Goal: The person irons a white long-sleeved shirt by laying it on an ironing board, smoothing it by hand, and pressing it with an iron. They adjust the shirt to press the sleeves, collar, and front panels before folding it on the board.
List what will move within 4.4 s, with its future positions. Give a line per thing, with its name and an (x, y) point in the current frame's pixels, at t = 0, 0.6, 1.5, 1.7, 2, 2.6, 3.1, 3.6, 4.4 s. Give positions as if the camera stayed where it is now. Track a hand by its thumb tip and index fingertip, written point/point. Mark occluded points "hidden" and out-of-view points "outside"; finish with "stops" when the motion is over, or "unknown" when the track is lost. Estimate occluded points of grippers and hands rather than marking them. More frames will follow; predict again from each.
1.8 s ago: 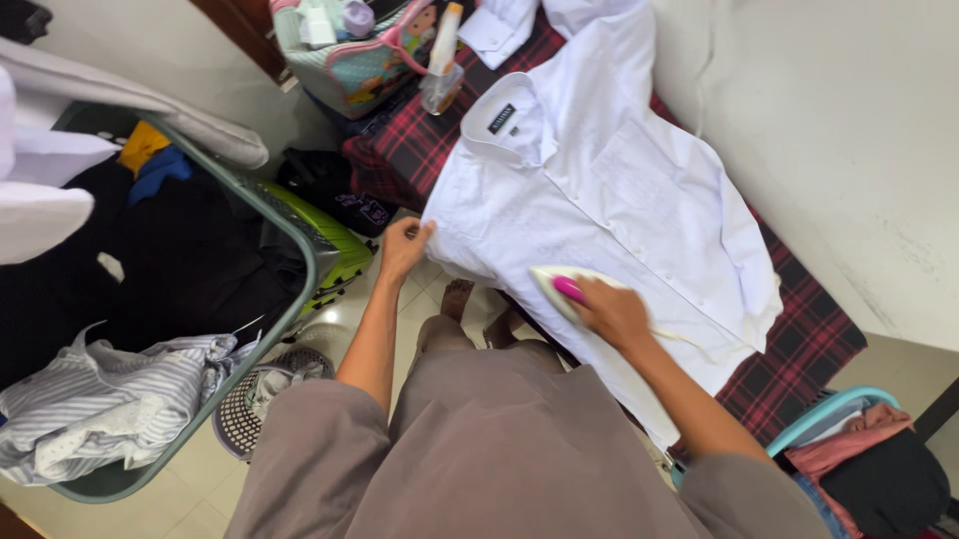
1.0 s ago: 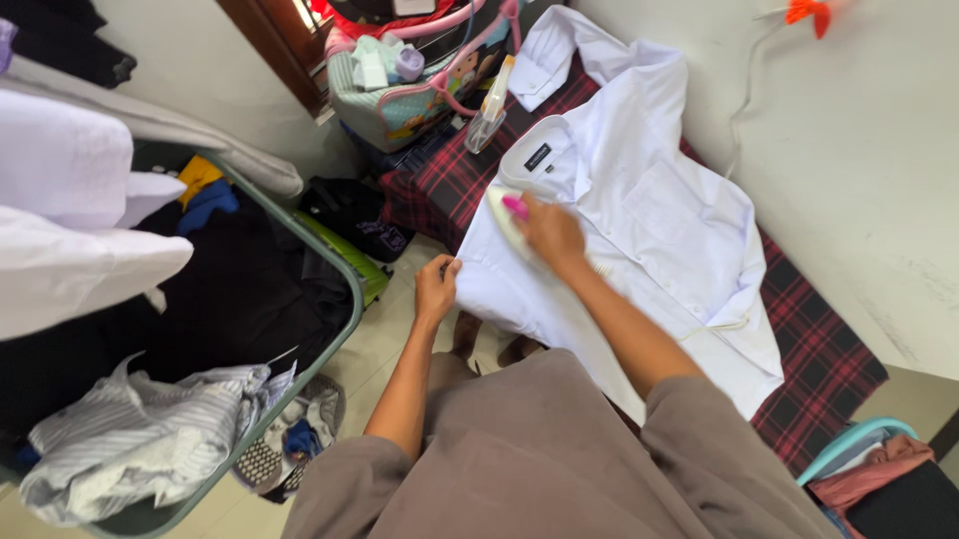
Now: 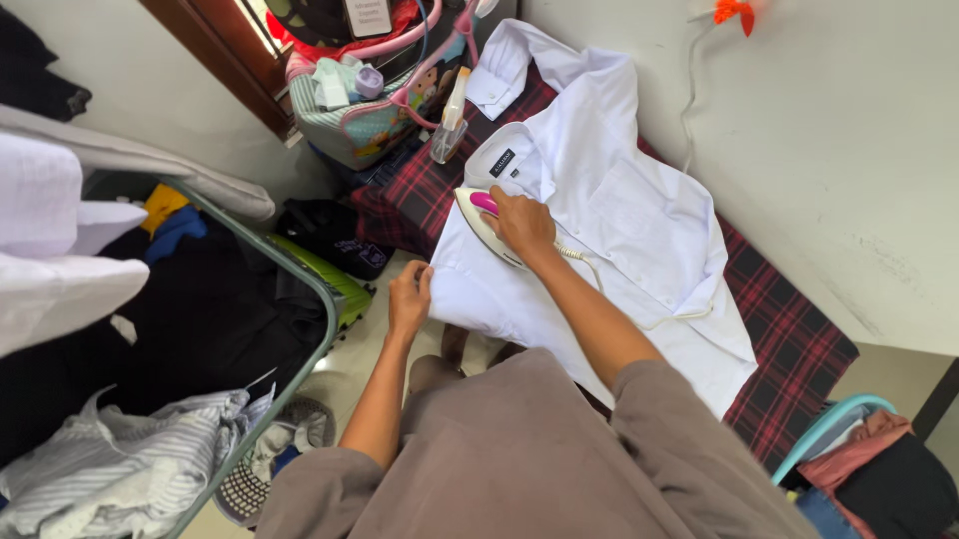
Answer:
white long-sleeved shirt: (599, 240) (603, 254) (630, 260) (633, 263) (627, 261) (612, 264) (612, 264) (612, 264) (591, 269)
white and pink iron: (494, 222) (562, 339) (619, 307) (698, 373) (664, 359) (638, 355) (608, 324) (713, 400) (640, 386)
left hand: (432, 265)/(431, 265) (447, 263)/(438, 263) (480, 243)/(478, 226) (544, 220)/(544, 202) (538, 210)/(538, 202) (567, 204)/(559, 175) (587, 262)/(599, 250) (613, 331)/(634, 311) (456, 263)/(435, 250)
right hand: (485, 223)/(496, 206) (563, 333)/(560, 318) (611, 298)/(627, 283) (685, 359)/(701, 352) (660, 353)/(672, 344) (637, 351)/(651, 340) (607, 334)/(617, 321) (707, 405)/(714, 392) (626, 396)/(631, 386)

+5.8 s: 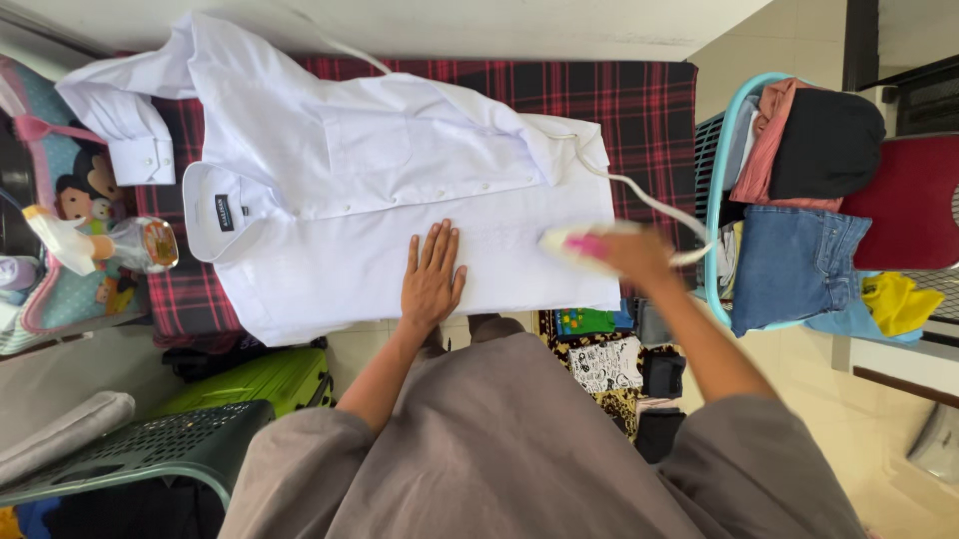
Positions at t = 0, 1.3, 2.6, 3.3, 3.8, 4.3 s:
white long-sleeved shirt: (405, 195) (405, 195) (410, 308) (401, 315) (436, 284) (457, 237)
white and pink iron: (592, 247) (765, 103) (689, 128) stops
left hand: (462, 267)/(452, 229) (368, 289)/(347, 262) (143, 474)/(161, 442) outside (60, 426)/(92, 368) (26, 71)/(69, 96)
right hand: (578, 255)/(574, 243) (718, 126)/(741, 107) (720, 329)/(717, 326) (929, 202)/(918, 180) (806, 282)/(797, 267) (835, 117)/(834, 100)

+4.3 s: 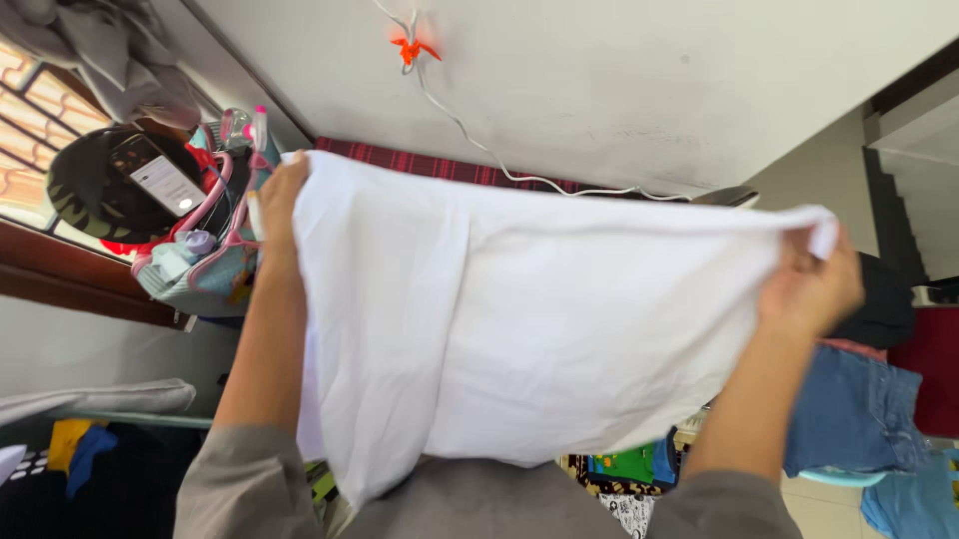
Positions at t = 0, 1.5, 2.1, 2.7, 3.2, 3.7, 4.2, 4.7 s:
white long-sleeved shirt: (517, 314) (502, 300) (499, 311) (499, 297) (502, 307) stops
left hand: (296, 157)/(305, 174) (317, 372)/(303, 369) (353, 415)/(356, 408) (359, 369)/(342, 366) (346, 407)/(360, 412) (360, 381)/(355, 377) (388, 419)/(374, 425) (349, 375)/(353, 381)
right hand: (836, 242)/(833, 230) (655, 419)/(647, 425) (644, 413)/(646, 408) (651, 375)/(658, 378) (656, 346)/(664, 352) (665, 327)/(668, 330) (647, 348)/(677, 344) (671, 395)/(683, 406)

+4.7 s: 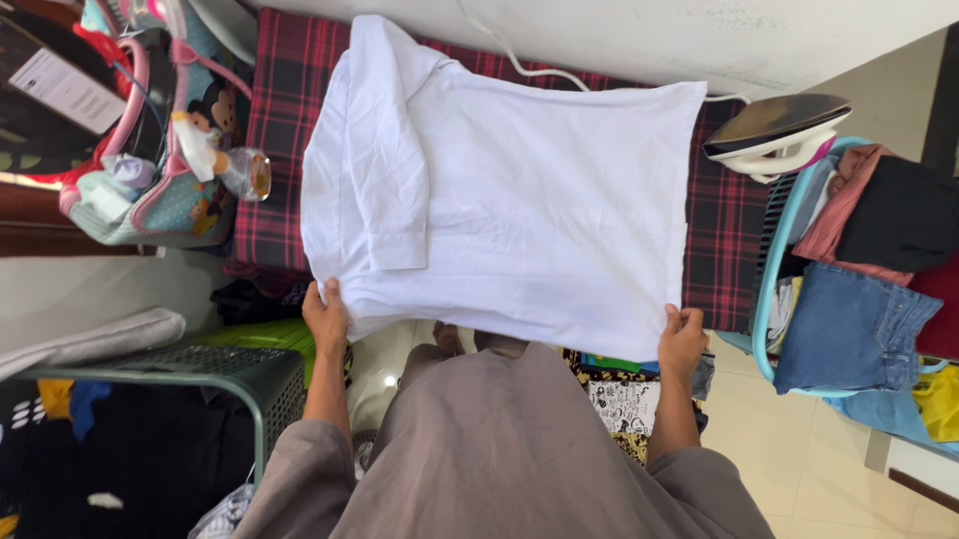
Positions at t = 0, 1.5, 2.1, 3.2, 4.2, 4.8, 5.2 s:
white long-sleeved shirt: (502, 207) (514, 194) (516, 189) (449, 180) (460, 189) (482, 169) (482, 169)
white and pink iron: (776, 135) (776, 135) (774, 98) (358, 91) (366, 141) (401, 117) (409, 118)
left hand: (330, 280)/(335, 286) (395, 119)/(371, 93) (353, 147)/(336, 149) (314, 170)/(310, 174) (314, 175)/(314, 173) (499, 211)/(488, 191) (557, 218)/(554, 192)
right hand: (674, 305)/(684, 316) (672, 198)/(702, 172) (764, 128)/(805, 105) (350, 96)/(358, 75) (358, 130)/(355, 112) (390, 119)/(400, 96) (398, 128)/(404, 104)

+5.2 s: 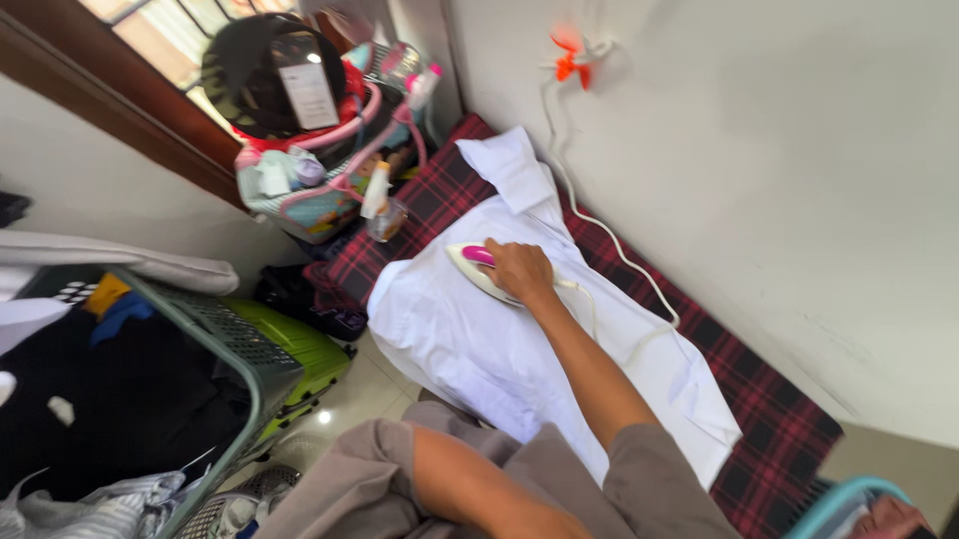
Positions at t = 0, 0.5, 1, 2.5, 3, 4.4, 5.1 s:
white and pink iron: (490, 271) (478, 265) (514, 262) (554, 322) (619, 348) (658, 386) (565, 399)
left hand: (565, 440)/(574, 416) (584, 487)/(598, 461) (542, 497)/(575, 486) (477, 278)/(487, 254) (515, 305)/(526, 285) (407, 256)/(392, 245) (403, 258)/(394, 256)
right hand: (475, 269)/(491, 256) (472, 261)/(486, 245) (503, 260)/(518, 248) (555, 327)/(552, 309) (613, 349)/(623, 340) (653, 381)/(664, 372) (569, 417)/(573, 401)

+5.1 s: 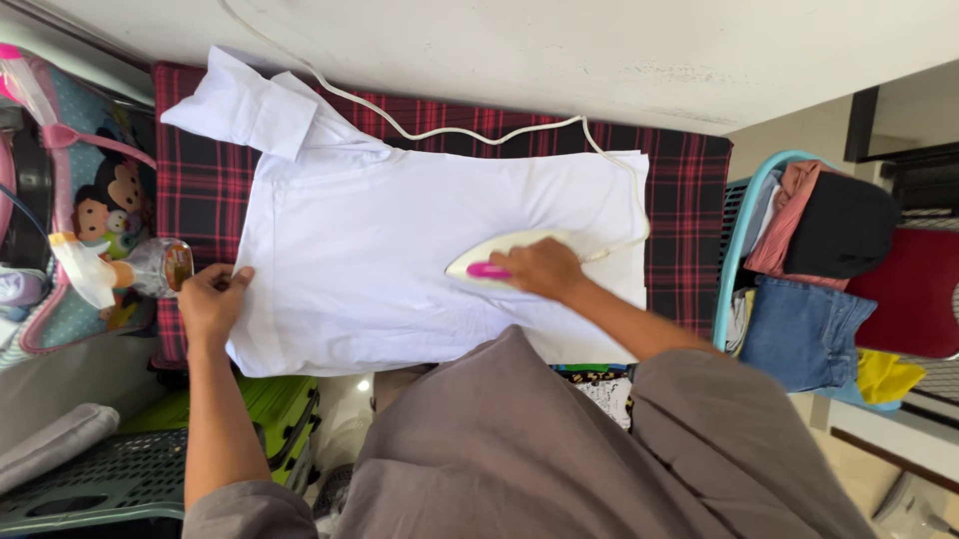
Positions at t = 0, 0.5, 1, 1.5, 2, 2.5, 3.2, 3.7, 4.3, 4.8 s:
white long-sleeved shirt: (435, 258) (440, 252) (437, 272) (434, 254) (452, 253) (453, 224) (432, 235) (441, 286) (459, 298) (464, 295)
white and pink iron: (502, 265) (592, 220) (328, 260) (511, 241) (722, 182) (712, 169) stops
left hand: (250, 270)/(242, 274) (255, 273)/(251, 274) (245, 280)/(237, 272) (254, 266)/(246, 260) (319, 243)/(315, 234) (253, 107)/(230, 58) (74, 194)/(36, 177) outside/(253, 530) (485, 494)/(494, 463) (389, 286)/(374, 261)
right hand: (514, 279)/(508, 262) (586, 225)/(595, 209) (306, 272)/(315, 254) (499, 241)/(512, 217) (711, 188)/(738, 176) (684, 194)/(704, 208) (579, 184)/(582, 171) (613, 273)/(608, 270) (617, 292)/(613, 289) (608, 260)/(602, 249)

